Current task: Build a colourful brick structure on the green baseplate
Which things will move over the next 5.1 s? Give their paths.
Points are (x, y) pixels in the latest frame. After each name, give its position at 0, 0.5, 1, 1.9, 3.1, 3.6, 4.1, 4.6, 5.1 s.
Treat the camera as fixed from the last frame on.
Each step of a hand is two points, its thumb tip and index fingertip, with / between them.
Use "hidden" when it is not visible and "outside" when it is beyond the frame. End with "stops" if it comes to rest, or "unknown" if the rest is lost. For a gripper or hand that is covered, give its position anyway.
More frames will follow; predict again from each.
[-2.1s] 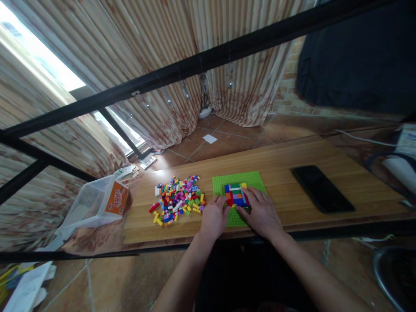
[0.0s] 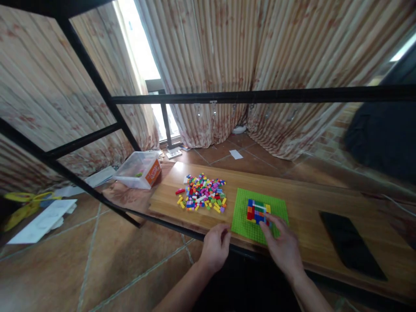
green baseplate with brick structure: (261, 217) (261, 217) (261, 217) (261, 217) (261, 217) (261, 217) (261, 217) (261, 217) (271, 220)
left hand: (228, 234)/(231, 229) (189, 218)/(190, 214) (175, 197)/(174, 188) (182, 195)/(184, 188) (246, 214)/(248, 209) (250, 213)/(250, 208) (251, 214)/(251, 208) (245, 213)/(245, 207) (235, 209)/(234, 203)
right hand: (261, 223)/(262, 216) (226, 226)/(224, 224) (205, 204)/(201, 200) (201, 197)/(199, 198) (262, 220)/(259, 224) (267, 218)/(265, 218) (267, 218)/(266, 217) (276, 215)/(273, 212) (265, 223)/(273, 207)

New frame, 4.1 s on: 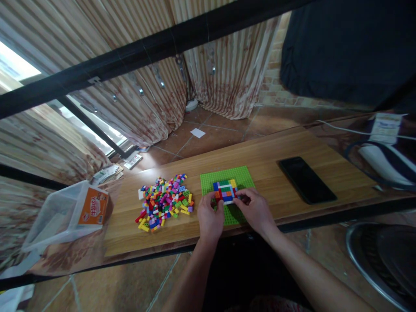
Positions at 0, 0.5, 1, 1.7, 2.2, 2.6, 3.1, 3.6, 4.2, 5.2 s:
green baseplate with brick structure: (228, 196) (228, 196) (240, 196) (238, 200) (239, 204) (237, 197) stops
long white brick: (228, 202) (223, 195) stops
wide white brick: (141, 194) (141, 194) (141, 194) (141, 194) (141, 194) (141, 194) (141, 194) (139, 195) (137, 197) (183, 224)
left hand: (219, 201)/(217, 194) (212, 205)/(211, 197) (199, 207)/(198, 199) (205, 207)/(205, 200) (208, 210)/(210, 204) (208, 212)/(210, 204) (212, 215)/(213, 205) (134, 203)/(133, 195) (142, 202)/(137, 194) (191, 228)/(184, 216)
right hand: (235, 197)/(235, 196) (241, 192)/(238, 189) (235, 202)/(238, 181) (212, 178)/(218, 164) (214, 183)/(217, 165) (215, 188)/(219, 172) (215, 185)/(220, 169) (216, 184)/(220, 170) (215, 182)/(220, 175) (189, 223)/(195, 231)

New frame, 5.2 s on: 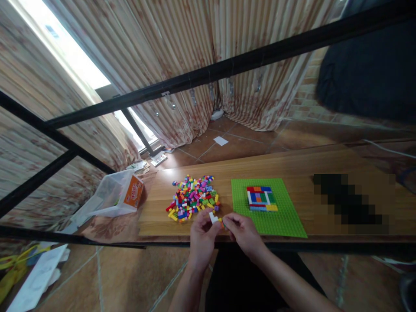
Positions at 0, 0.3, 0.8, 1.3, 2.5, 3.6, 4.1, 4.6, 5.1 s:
wide white brick: (214, 218) (214, 221) (218, 226) (217, 221) hidden hidden hidden hidden hidden
left hand: (222, 222)/(214, 212) (219, 221)/(214, 213) (224, 225)/(217, 216) (224, 220)/(221, 218) (199, 200)/(200, 192) (187, 193)/(187, 187) (190, 189)/(196, 196) stops
right hand: (221, 217)/(224, 227) (228, 218)/(227, 223) (220, 220)/(224, 230) (222, 216)/(224, 227) (201, 187)/(200, 188) (197, 186)/(197, 185) (193, 188)/(195, 195) (195, 188)/(197, 197) (195, 184)/(197, 194)

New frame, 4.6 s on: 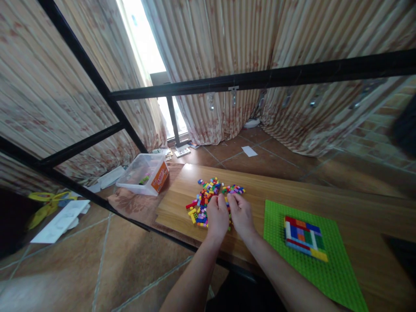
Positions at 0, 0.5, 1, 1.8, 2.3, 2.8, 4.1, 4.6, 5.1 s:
left hand: (220, 195)/(224, 206) (217, 193)/(222, 202) (212, 188)/(216, 198) (214, 188)/(220, 198) (222, 187)/(224, 193) (212, 187)/(214, 195) (217, 187)/(218, 192) (214, 183)/(214, 193) (215, 187)/(223, 188)
right hand: (229, 195)/(227, 204) (229, 190)/(226, 201) (221, 189)/(221, 196) (226, 188)/(225, 200) (227, 187)/(226, 198) (225, 188)/(222, 193) (228, 189)/(220, 195) (222, 190)/(218, 195) (234, 190)/(231, 188)

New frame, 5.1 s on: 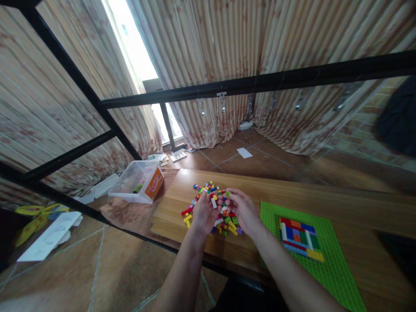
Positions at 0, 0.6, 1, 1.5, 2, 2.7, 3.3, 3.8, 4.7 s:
long red brick: hidden hidden hidden hidden hidden hidden (211, 191) (274, 245) (321, 269)
left hand: (210, 192)/(217, 193) (219, 196)/(221, 191) (215, 192)/(221, 200) (218, 198)/(223, 207) (213, 195)/(218, 202) (217, 195)/(217, 196) (217, 190)/(218, 189) (271, 235)/(267, 233) (314, 267)/(308, 259)
right hand: (228, 194)/(225, 192) (220, 197)/(218, 199) (217, 196)/(215, 197) (222, 202)/(220, 207) (221, 198)/(220, 202) (234, 203)/(229, 198) (229, 207)/(222, 200) (274, 251)/(265, 243) (328, 278)/(316, 269)

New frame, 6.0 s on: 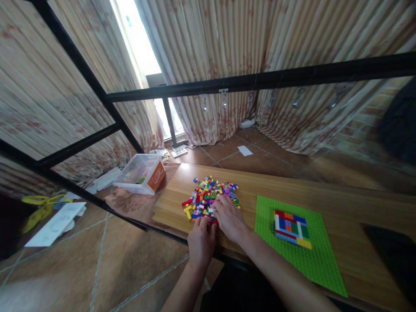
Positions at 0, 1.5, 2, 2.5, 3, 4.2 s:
left hand: (213, 224)/(213, 225) (279, 205)/(283, 211) (278, 207)/(281, 214) (276, 208)/(279, 214) (278, 211)/(282, 211) (223, 212)/(225, 210)
right hand: (216, 210)/(212, 212) (294, 212)/(284, 210) (291, 211)/(284, 210) (288, 211)/(283, 211) (301, 229)/(302, 219) (294, 229)/(292, 218)

